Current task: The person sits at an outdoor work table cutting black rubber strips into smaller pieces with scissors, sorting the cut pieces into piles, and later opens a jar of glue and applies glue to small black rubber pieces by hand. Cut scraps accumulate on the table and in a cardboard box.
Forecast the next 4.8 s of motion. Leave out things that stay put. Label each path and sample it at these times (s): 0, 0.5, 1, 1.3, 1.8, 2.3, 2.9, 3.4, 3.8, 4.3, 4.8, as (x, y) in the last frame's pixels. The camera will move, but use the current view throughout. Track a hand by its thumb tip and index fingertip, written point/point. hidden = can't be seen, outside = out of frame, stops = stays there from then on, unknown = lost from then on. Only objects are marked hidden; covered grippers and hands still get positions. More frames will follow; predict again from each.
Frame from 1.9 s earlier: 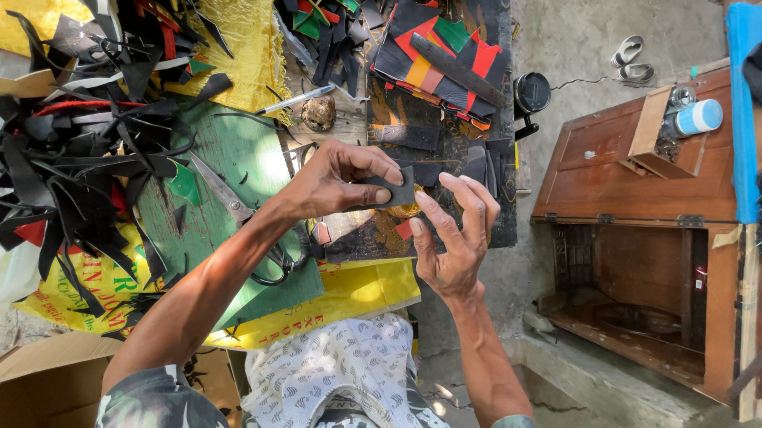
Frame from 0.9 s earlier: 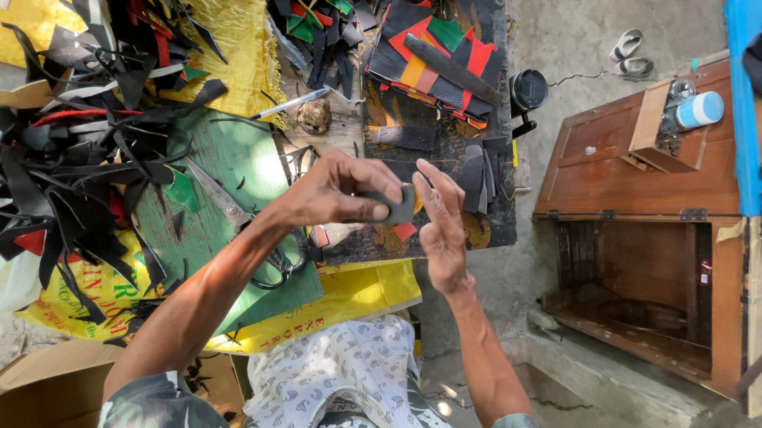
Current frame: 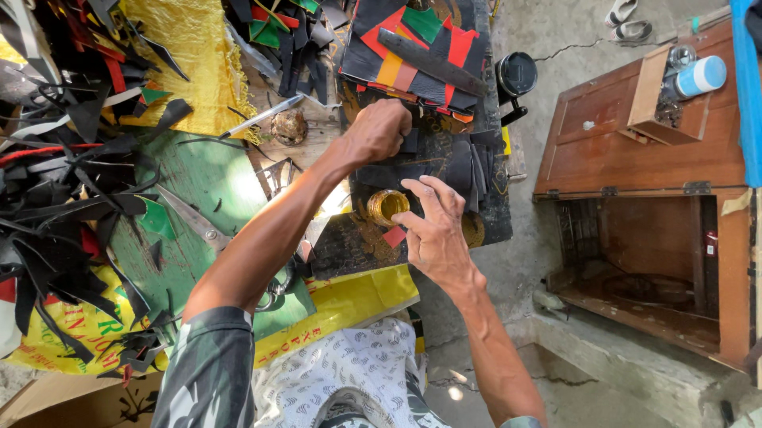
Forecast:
black rubber piece: (407, 139) (406, 138) (408, 132) (397, 114) (406, 123) (415, 138) (396, 138) stops
black rubber piece: (460, 169) (460, 169) (460, 169) (460, 169) (460, 169) (460, 169) (462, 162) (475, 182) (413, 201) (370, 219) (371, 223)
left hand: (396, 137)/(402, 132) (393, 139)/(393, 126) (398, 140)/(397, 125) (384, 112)/(384, 105) (403, 124)/(402, 118) (417, 131)/(413, 106) (377, 130)/(373, 121) (397, 159)/(394, 144) (416, 188)/(422, 183) (384, 208)/(393, 204) (385, 212)/(395, 205)
right hand: (412, 228)/(397, 218) (433, 214)/(417, 213) (422, 180)/(449, 135) (413, 183)/(432, 127) (425, 169)/(442, 110) (473, 198)/(506, 167) (453, 177)/(497, 136) (476, 182)/(538, 156) (429, 207)/(492, 174) (409, 230)/(403, 192) (409, 235)/(399, 198)

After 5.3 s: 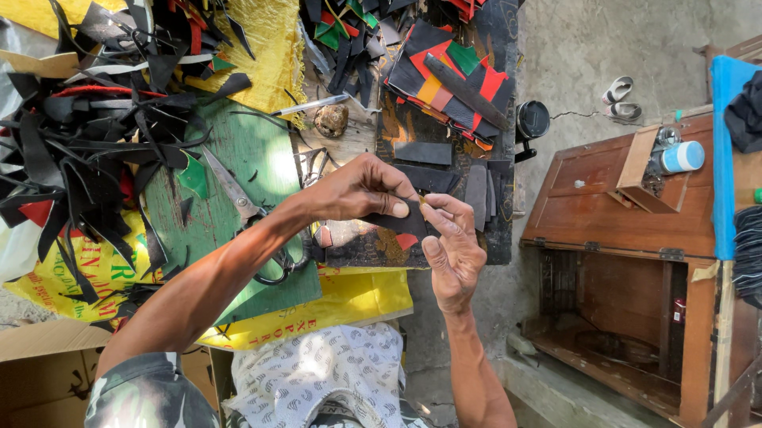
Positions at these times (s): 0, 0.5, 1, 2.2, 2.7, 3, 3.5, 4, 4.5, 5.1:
black rubber piece: (401, 218) (399, 215) (396, 213) (404, 134) (394, 124) stops
black rubber piece: (476, 194) (476, 194) (476, 194) (476, 194) (476, 194) (481, 193) (453, 231) (373, 178) (372, 178) (372, 206)
left hand: (408, 215)/(415, 212) (403, 208)/(412, 205) (400, 206)/(408, 205) (402, 128)/(403, 121) (385, 113)/(385, 101) (375, 125)/(377, 111) (411, 238)/(436, 224) (356, 180)/(366, 159) (358, 180)/(362, 162) (369, 204)/(370, 193)
right hand: (426, 241)/(425, 208) (421, 245)/(427, 218) (428, 254)/(430, 216) (463, 230)/(499, 205) (458, 224)/(495, 196) (468, 219)/(498, 193) (459, 238)/(484, 200) (426, 236)/(411, 214) (434, 239)/(418, 229) (435, 224)/(422, 216)

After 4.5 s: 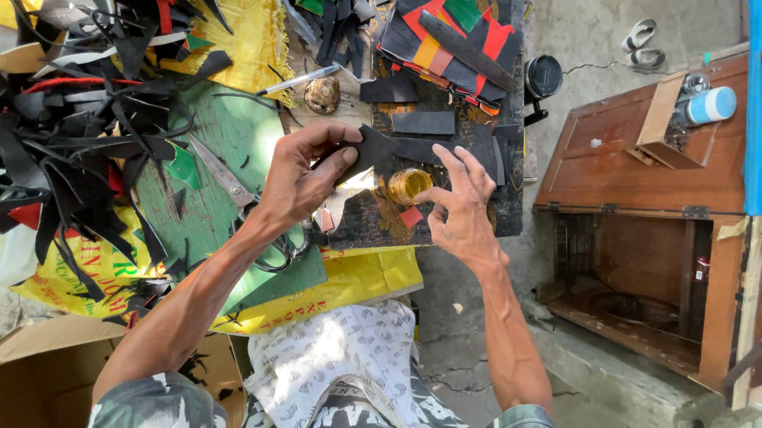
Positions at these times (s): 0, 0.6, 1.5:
black rubber piece: (363, 155) (366, 185) (378, 194)
left hand: (354, 155)/(357, 136) (368, 181)/(368, 168) (385, 190)/(384, 174)
right hand: (440, 211)/(422, 203) (439, 197)/(425, 189) (425, 208)/(411, 181)

